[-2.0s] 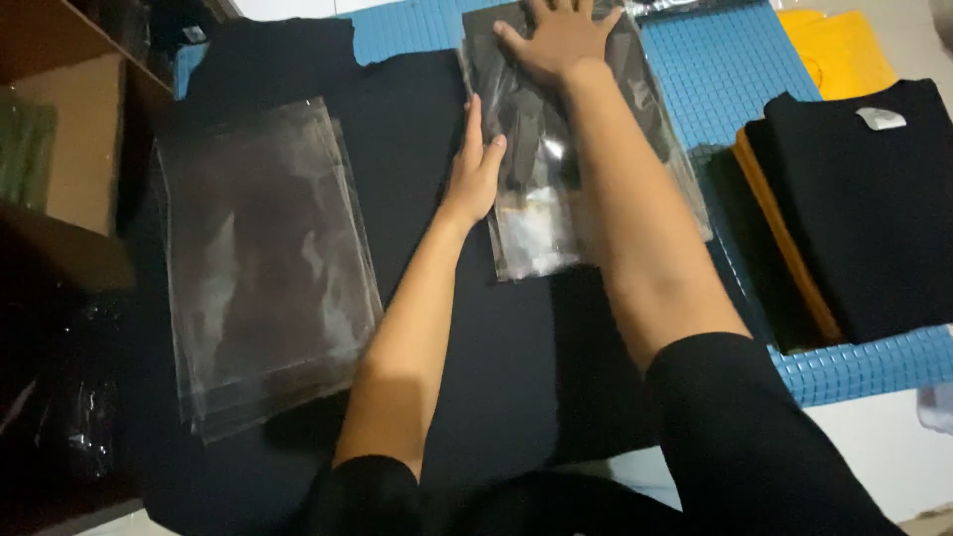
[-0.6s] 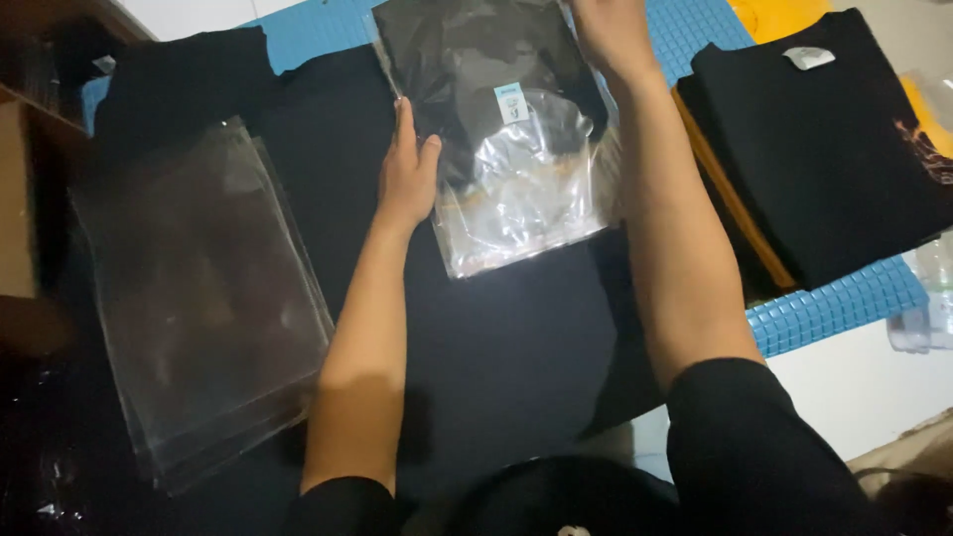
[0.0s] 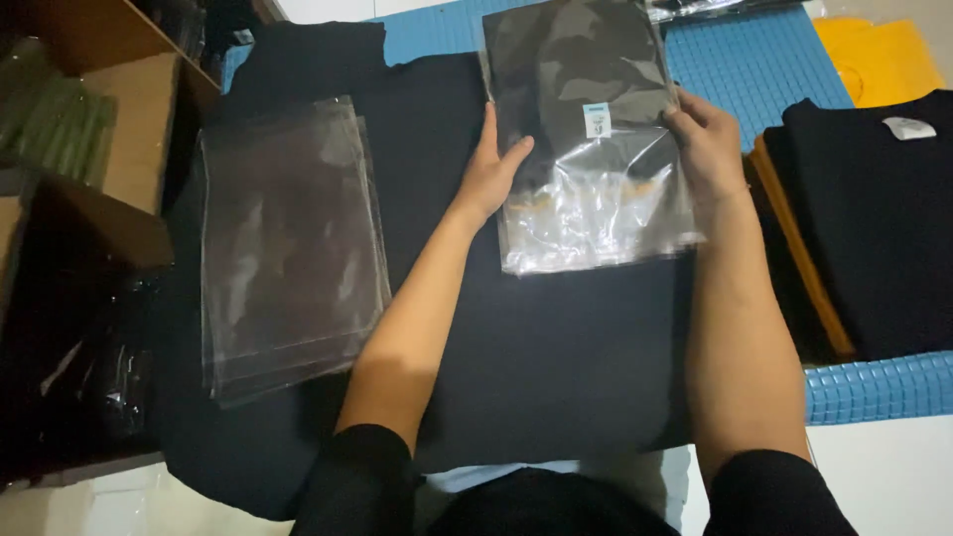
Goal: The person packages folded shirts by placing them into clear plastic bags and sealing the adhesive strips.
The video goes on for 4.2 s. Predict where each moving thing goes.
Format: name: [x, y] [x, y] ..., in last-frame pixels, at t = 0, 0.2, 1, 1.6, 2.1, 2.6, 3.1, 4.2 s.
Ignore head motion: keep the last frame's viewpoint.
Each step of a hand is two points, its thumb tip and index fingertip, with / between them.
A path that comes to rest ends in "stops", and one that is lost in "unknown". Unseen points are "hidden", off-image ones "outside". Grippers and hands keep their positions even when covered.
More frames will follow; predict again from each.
black shirt with orange print: [886, 223] [886, 223] [886, 223] [902, 211] [889, 252] [828, 282] [848, 257] [423, 254]
left hand: [526, 136]/[486, 102] [525, 132]/[484, 99] [774, 327]/[816, 285] [806, 320]/[802, 309] [776, 348]/[815, 331] [783, 350]/[767, 368] [721, 309]/[711, 256] [356, 196]/[329, 159]
right hand: [665, 109]/[661, 85] [665, 103]/[660, 81] [911, 282]/outside outside [812, 338]/[842, 314] [877, 185]/[897, 165] outside [471, 317]/[458, 282]

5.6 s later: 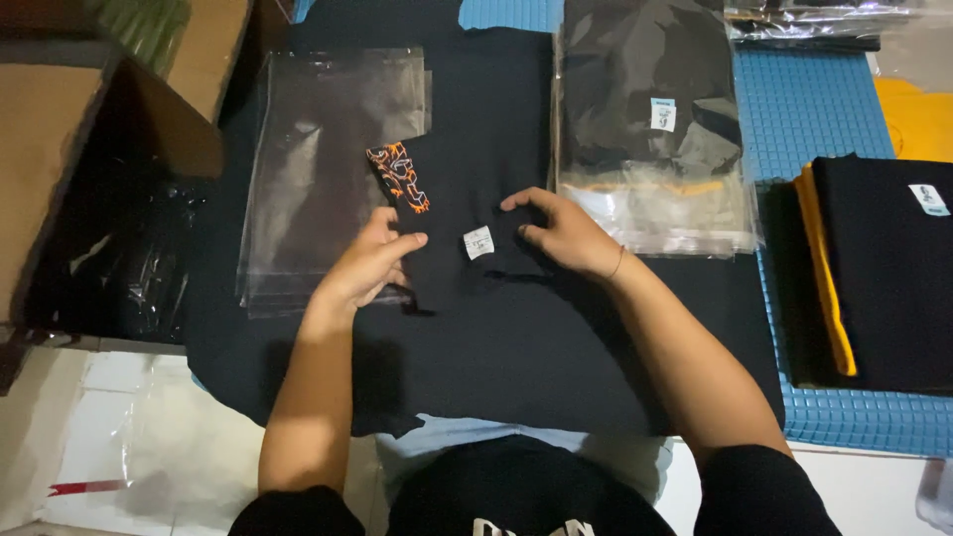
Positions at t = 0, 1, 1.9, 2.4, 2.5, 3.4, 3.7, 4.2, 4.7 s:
black shirt with orange print: [459, 211] [459, 202] [463, 195] [475, 177] [476, 176] [480, 164] [482, 163] [520, 131] [538, 196]
clear plastic bag: [331, 167] [331, 167] [332, 170] [330, 172] [329, 172] [337, 174] [339, 172] [348, 139] [361, 121]
left hand: [426, 236]/[410, 222] [431, 269]/[457, 236] [326, 291]/[318, 273] [311, 267]/[311, 265] [307, 257]/[309, 258] [339, 281]/[342, 276] [347, 278]/[337, 267] [384, 220]/[359, 164] [391, 177]/[390, 166]
right hand: [522, 231]/[503, 203] [472, 308]/[482, 244] [505, 275]/[499, 231] [517, 267]/[513, 220] [517, 264]/[513, 217] [522, 256]/[517, 210] [523, 257]/[517, 208] [563, 239]/[556, 191] [647, 261]/[632, 237]

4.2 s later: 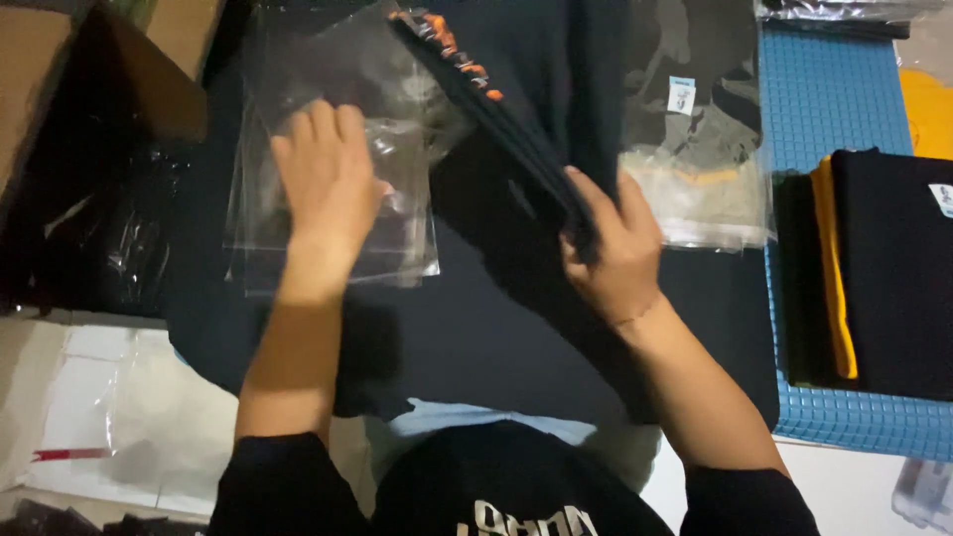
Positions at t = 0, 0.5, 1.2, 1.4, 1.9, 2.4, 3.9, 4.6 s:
black shirt with orange print: [529, 104] [544, 176] [476, 186] [472, 177] [474, 171] [446, 177] [416, 153] [415, 158]
clear plastic bag: [343, 104] [350, 81] [379, 80] [388, 77] [411, 97] [422, 133] [411, 143] [416, 149]
left hand: [378, 194]/[352, 131] [386, 148]/[385, 135] [398, 157]/[398, 142] [407, 159]/[409, 140] [459, 183]/[466, 163] [457, 250]/[464, 230] [438, 253]/[427, 263] [393, 271]/[387, 279]
right hand: [567, 224]/[563, 172] [656, 251]/[641, 225] [561, 253]/[541, 210] [547, 255]/[528, 209] [527, 263]/[517, 216] [501, 254]/[501, 218] [435, 241]/[423, 209] [423, 277]/[417, 201]

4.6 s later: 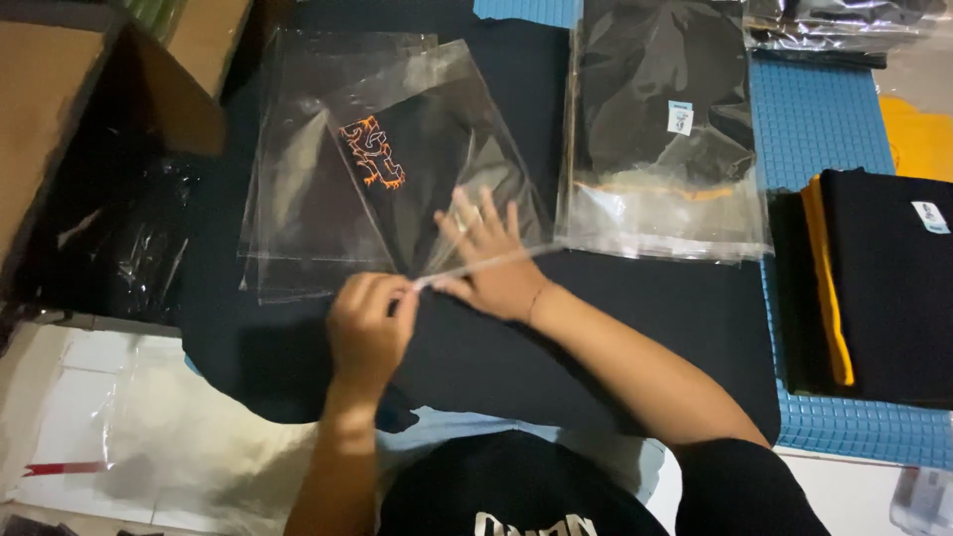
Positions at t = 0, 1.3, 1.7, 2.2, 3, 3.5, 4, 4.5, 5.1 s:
black shirt with orange print: [432, 176] [411, 195] [420, 188] [426, 181] [464, 150] [471, 138] [472, 140] [465, 138] [456, 193]
clear plastic bag: [438, 167] [414, 199] [423, 188] [428, 183] [457, 164] [457, 161] [449, 168] [439, 170] [461, 223]
left hand: [411, 283]/[406, 290] [450, 308]/[440, 249] [462, 302]/[460, 243] [442, 280]/[447, 226] [468, 219]/[469, 174] [453, 223]/[448, 179] [432, 282]/[407, 231] [342, 196]/[325, 197] [382, 264]/[365, 251]
right hand: [437, 290]/[433, 217] [474, 298]/[460, 278] [470, 299]/[454, 282] [450, 295]/[442, 282] [434, 292]/[432, 281] [442, 298]/[439, 293] [461, 310]/[461, 299] [484, 264]/[468, 247] [547, 232]/[549, 210]

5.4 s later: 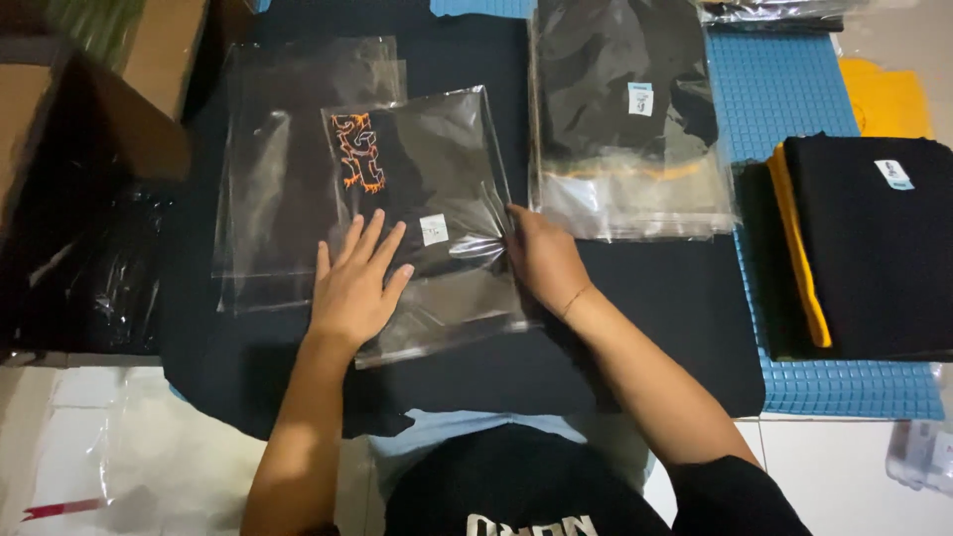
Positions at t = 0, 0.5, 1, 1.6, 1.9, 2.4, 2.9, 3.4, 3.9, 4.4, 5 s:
black shirt with orange print: [420, 194] [411, 212] [411, 210] [410, 214] [412, 213] [406, 187] [627, 66] [622, 65] [612, 70] [614, 71] [626, 69]
clear plastic bag: [427, 226] [419, 242] [421, 237] [420, 241] [422, 239] [416, 216] [628, 109] [620, 110] [608, 113] [611, 114] [629, 110]
left hand: [409, 267]/[403, 226] [389, 227]/[364, 189] [396, 179]/[367, 143] [359, 179]/[347, 155] [337, 209]/[320, 217] [320, 175]/[312, 167] [542, 64]/[532, 29] [539, 77]/[530, 48] [542, 79]/[533, 51] [543, 88]/[546, 54] [521, 66]/[504, 42]
right hand: [516, 241]/[511, 205] [474, 230]/[479, 207] [409, 170]/[409, 128] [444, 157]/[452, 122] [474, 178]/[489, 173] [473, 149]/[469, 90] [714, 62]/[720, 33] [638, 9]/outside [579, 10]/outside outside [830, 215]/[840, 194]

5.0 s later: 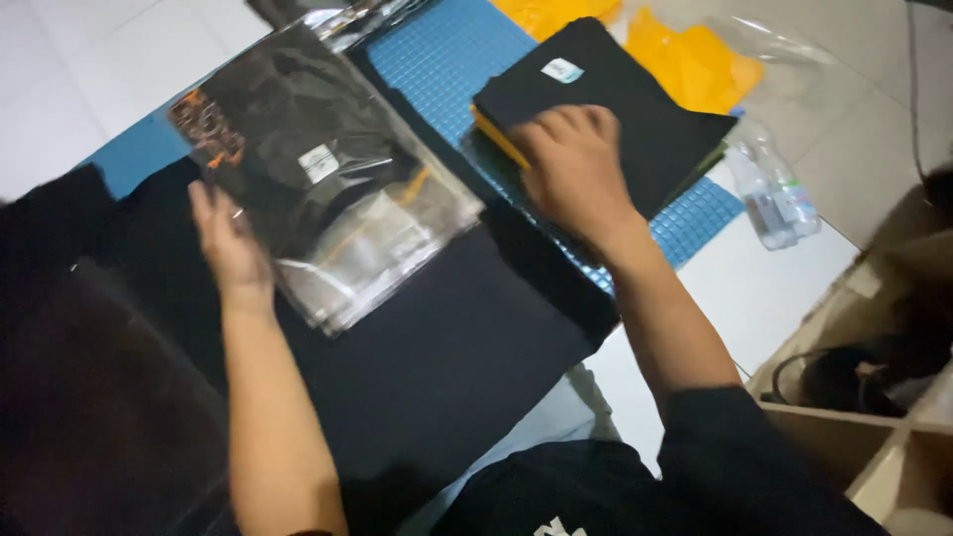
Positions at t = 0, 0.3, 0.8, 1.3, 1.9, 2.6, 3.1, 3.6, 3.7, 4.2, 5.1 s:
plain black shirt with blue label: [603, 119] [589, 127] [581, 114] [568, 206] [526, 271] [266, 425] [268, 409] [276, 402] [278, 405] [280, 405] [237, 409]
left hand: [221, 200]/[194, 187] [199, 191]/[149, 164] [528, 277]/[530, 245] [556, 305]/[549, 273] [489, 359]/[477, 348] [161, 397]/[151, 356] [201, 455]/[169, 473] [281, 510]/outside [284, 514]/outside [273, 497]/[261, 524] [268, 505]/[291, 460]
right hand: [528, 157]/[521, 137] [676, 194]/[653, 155] [654, 172]/[651, 153] [560, 256]/[558, 237] [566, 215]/[595, 195] [386, 521]/[328, 455] [350, 368]/[369, 334] [372, 350]/[390, 343] [374, 346]/[393, 344] [362, 370]/[379, 337] [317, 487]/[282, 439]

